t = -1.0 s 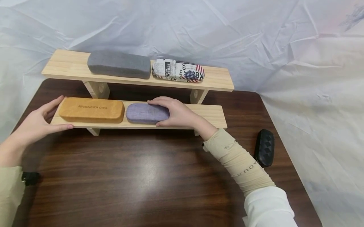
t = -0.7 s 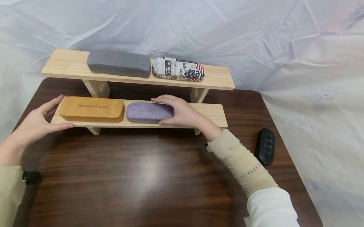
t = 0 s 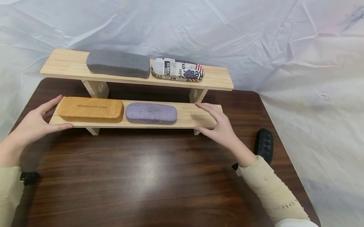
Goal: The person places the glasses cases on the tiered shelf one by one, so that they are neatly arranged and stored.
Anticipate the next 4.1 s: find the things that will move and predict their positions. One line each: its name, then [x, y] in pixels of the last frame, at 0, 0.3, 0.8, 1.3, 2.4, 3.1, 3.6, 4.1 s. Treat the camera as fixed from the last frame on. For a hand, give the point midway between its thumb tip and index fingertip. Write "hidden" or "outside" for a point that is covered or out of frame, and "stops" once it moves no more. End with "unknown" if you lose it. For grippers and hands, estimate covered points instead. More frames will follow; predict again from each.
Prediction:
black diamond-patterned glasses case: [264, 146] [264, 146] [264, 146] [264, 146] [263, 146] [264, 144] [256, 136] [238, 127]
right hand: [196, 116] [216, 122] [245, 132] [261, 142] [272, 149] [269, 147] [261, 139] [243, 131]

